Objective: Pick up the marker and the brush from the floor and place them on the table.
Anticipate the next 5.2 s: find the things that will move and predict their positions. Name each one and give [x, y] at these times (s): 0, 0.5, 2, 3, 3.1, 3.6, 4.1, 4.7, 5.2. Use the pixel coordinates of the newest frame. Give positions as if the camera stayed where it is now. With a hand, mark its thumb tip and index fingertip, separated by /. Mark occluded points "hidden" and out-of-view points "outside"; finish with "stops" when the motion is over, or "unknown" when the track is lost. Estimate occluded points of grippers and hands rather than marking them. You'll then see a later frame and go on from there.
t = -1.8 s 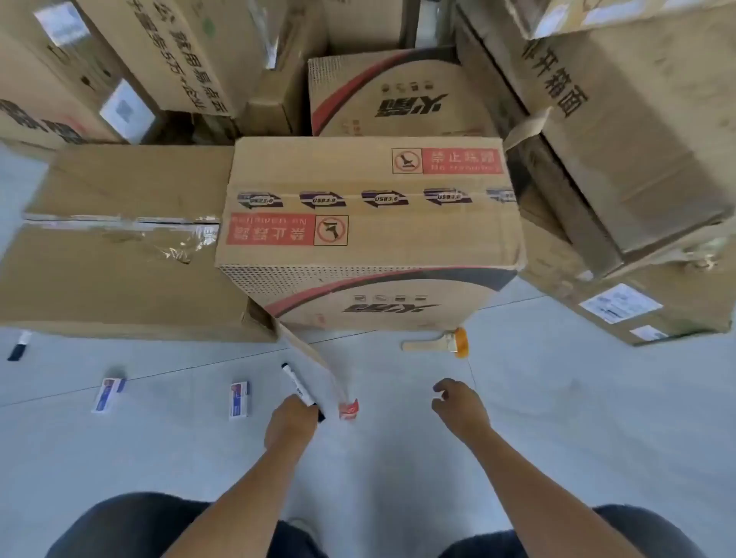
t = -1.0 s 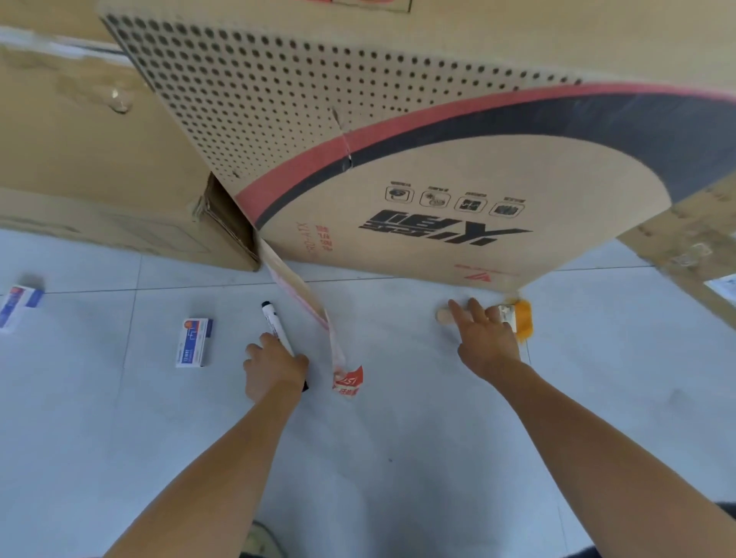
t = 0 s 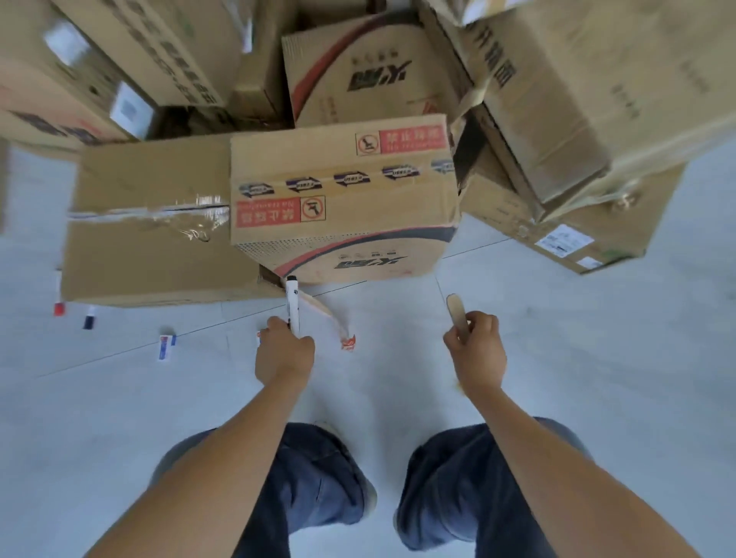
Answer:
white marker with black cap: [294, 316] [639, 336] hidden hidden hidden hidden hidden hidden hidden
wooden brush with orange bristles: [462, 328] outside hidden hidden hidden hidden hidden hidden hidden
left hand: [298, 342]/[289, 333] [545, 376]/[515, 295] unknown
right hand: [455, 327]/[467, 320] outside unknown

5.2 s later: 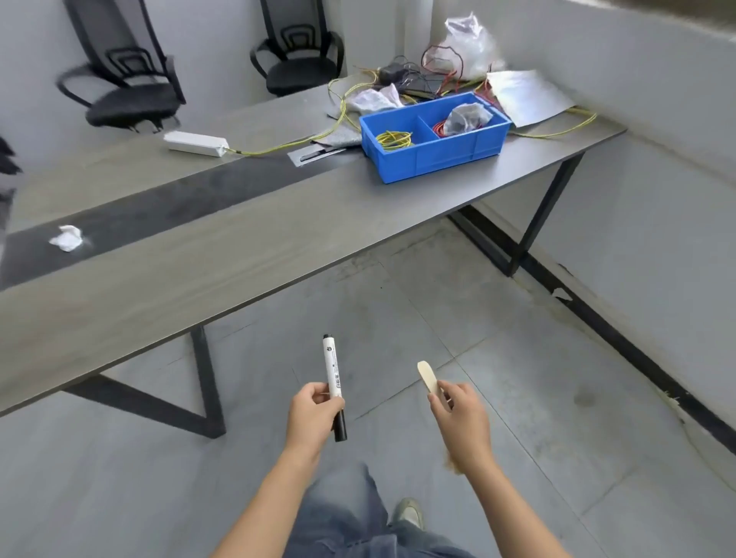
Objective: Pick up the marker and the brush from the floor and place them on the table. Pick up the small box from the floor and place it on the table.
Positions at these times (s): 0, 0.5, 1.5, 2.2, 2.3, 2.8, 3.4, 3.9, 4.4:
white marker with black cap: [335, 387] [313, 234] [319, 198] [323, 202] [323, 202] [323, 202] hidden hidden hidden
wooden brush with orange bristles: [438, 391] [417, 274] [360, 209] [355, 203] [357, 201] [357, 201] hidden hidden hidden
left hand: [338, 402]/[338, 391] [319, 246]/[316, 237] [321, 211]/[318, 208] [301, 224]/[292, 227] [298, 240]/[288, 245] [299, 331]/[292, 334] outside outside outside
right hand: [433, 390]/[433, 387] [407, 259]/[410, 266] [361, 211]/[362, 201] [367, 205]/[361, 200] [358, 205]/[352, 205] [340, 260]/[339, 271] [211, 527]/[185, 524] outside outside

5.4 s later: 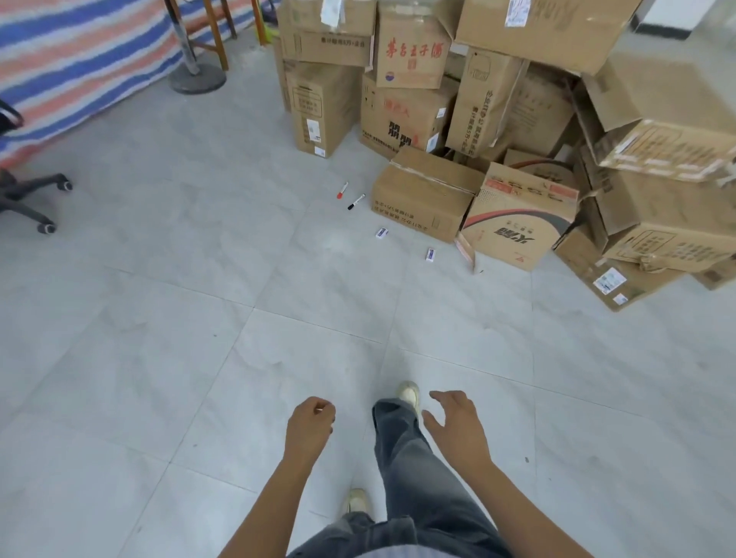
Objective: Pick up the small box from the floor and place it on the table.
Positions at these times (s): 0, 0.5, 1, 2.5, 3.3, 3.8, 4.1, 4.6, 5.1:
small blue and white box: [382, 232] [382, 232] [382, 232] [382, 232] [382, 232] [381, 238] [384, 239] [396, 216] [435, 158]
small blue and white box: [431, 254] [431, 254] [431, 254] [431, 254] [430, 253] [431, 258] [425, 257] [421, 237] [463, 190]
left hand: [328, 407]/[336, 411] [344, 209]/[352, 208] [371, 173]/[375, 175] [382, 196]/[381, 197] [386, 232]/[380, 227] [380, 239]/[377, 235] [383, 241]/[379, 236] [395, 215]/[392, 212] [431, 156]/[432, 154]
right hand: [427, 402]/[430, 385] [422, 195]/[426, 189] [440, 176]/[445, 177] [430, 212]/[434, 215] [423, 250]/[434, 251] [426, 256]/[436, 256] [421, 255]/[430, 255] [417, 232]/[428, 233] [459, 183]/[471, 185]

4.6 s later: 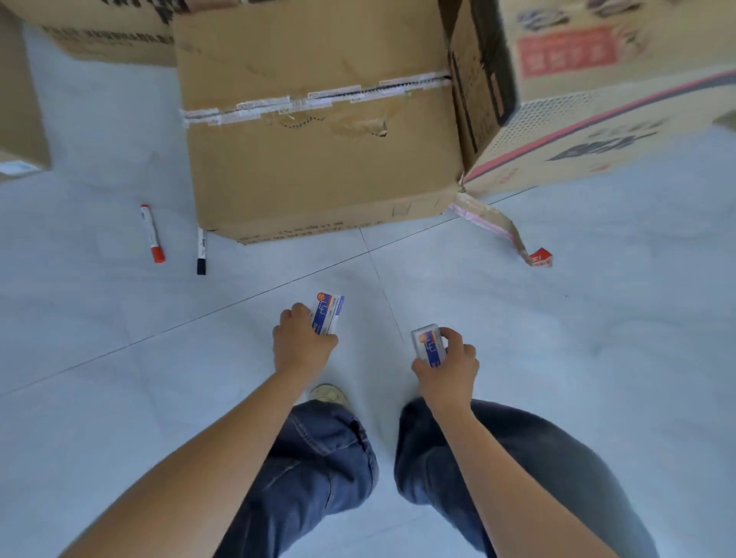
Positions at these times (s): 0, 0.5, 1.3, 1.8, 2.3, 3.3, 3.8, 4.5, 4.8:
small blue and white box: [327, 314] [424, 311] hidden hidden hidden hidden hidden hidden hidden
small blue and white box: [429, 346] outside hidden hidden hidden hidden hidden hidden hidden
left hand: [329, 336]/[315, 325] [412, 388]/[407, 367] unknown
right hand: [419, 357]/[438, 327] outside unknown

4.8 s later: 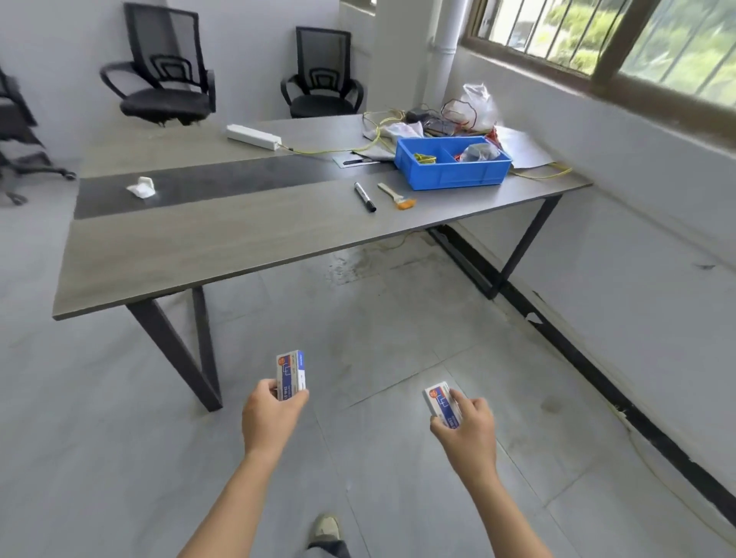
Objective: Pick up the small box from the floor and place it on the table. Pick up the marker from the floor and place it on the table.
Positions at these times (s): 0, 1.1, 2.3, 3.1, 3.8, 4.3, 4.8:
small blue and white box: [290, 375] [266, 230] [249, 217] [249, 217] hidden hidden hidden
small blue and white box: [443, 406] [344, 221] [291, 213] [291, 213] hidden hidden hidden
left hand: [302, 390]/[287, 386] [278, 236]/[271, 235] [228, 259]/[233, 262] [322, 402]/[327, 389] outside unknown
right hand: [437, 418]/[446, 392] [343, 226]/[342, 218] [274, 218]/[268, 217] [306, 346]/[282, 352] outside outside unknown

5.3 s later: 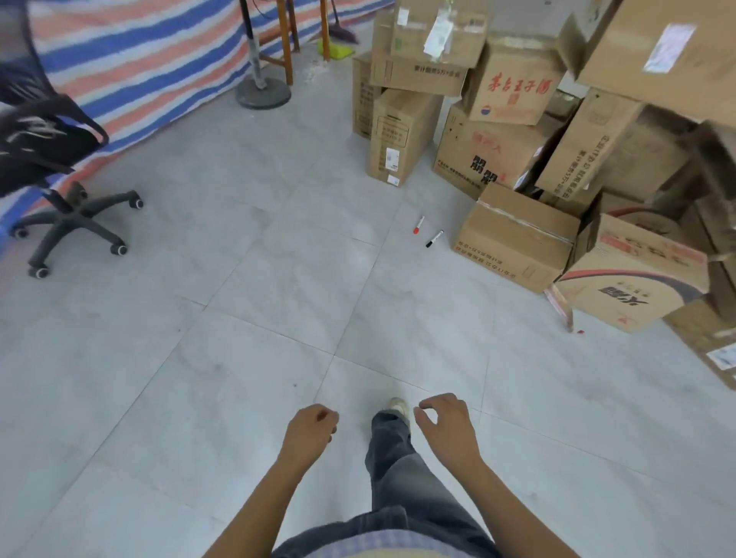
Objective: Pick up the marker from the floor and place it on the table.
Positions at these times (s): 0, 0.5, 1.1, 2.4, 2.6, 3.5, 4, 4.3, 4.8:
white marker with red cap: [419, 224] [419, 224] [419, 224] [419, 224] [419, 224] [420, 224] [416, 195] [451, 126] [468, 64]
white marker with black cap: [435, 238] [435, 238] [435, 238] [435, 238] [435, 238] [436, 241] [440, 211] [478, 147] [512, 102]
left hand: [330, 412]/[335, 425] [368, 245]/[375, 251] [357, 125]/[360, 129] [401, 174]/[402, 177] [403, 200]/[404, 203] [415, 228]/[413, 227] [410, 197]/[409, 197] [443, 135]/[443, 131] [460, 75]/[460, 69]
right hand: [419, 402]/[418, 402] [430, 236]/[430, 238] [412, 153]/[414, 156] [427, 196]/[427, 199] [431, 222]/[434, 225] [428, 247]/[433, 246] [428, 224]/[437, 216] [473, 156]/[480, 152] [496, 106]/[507, 104]

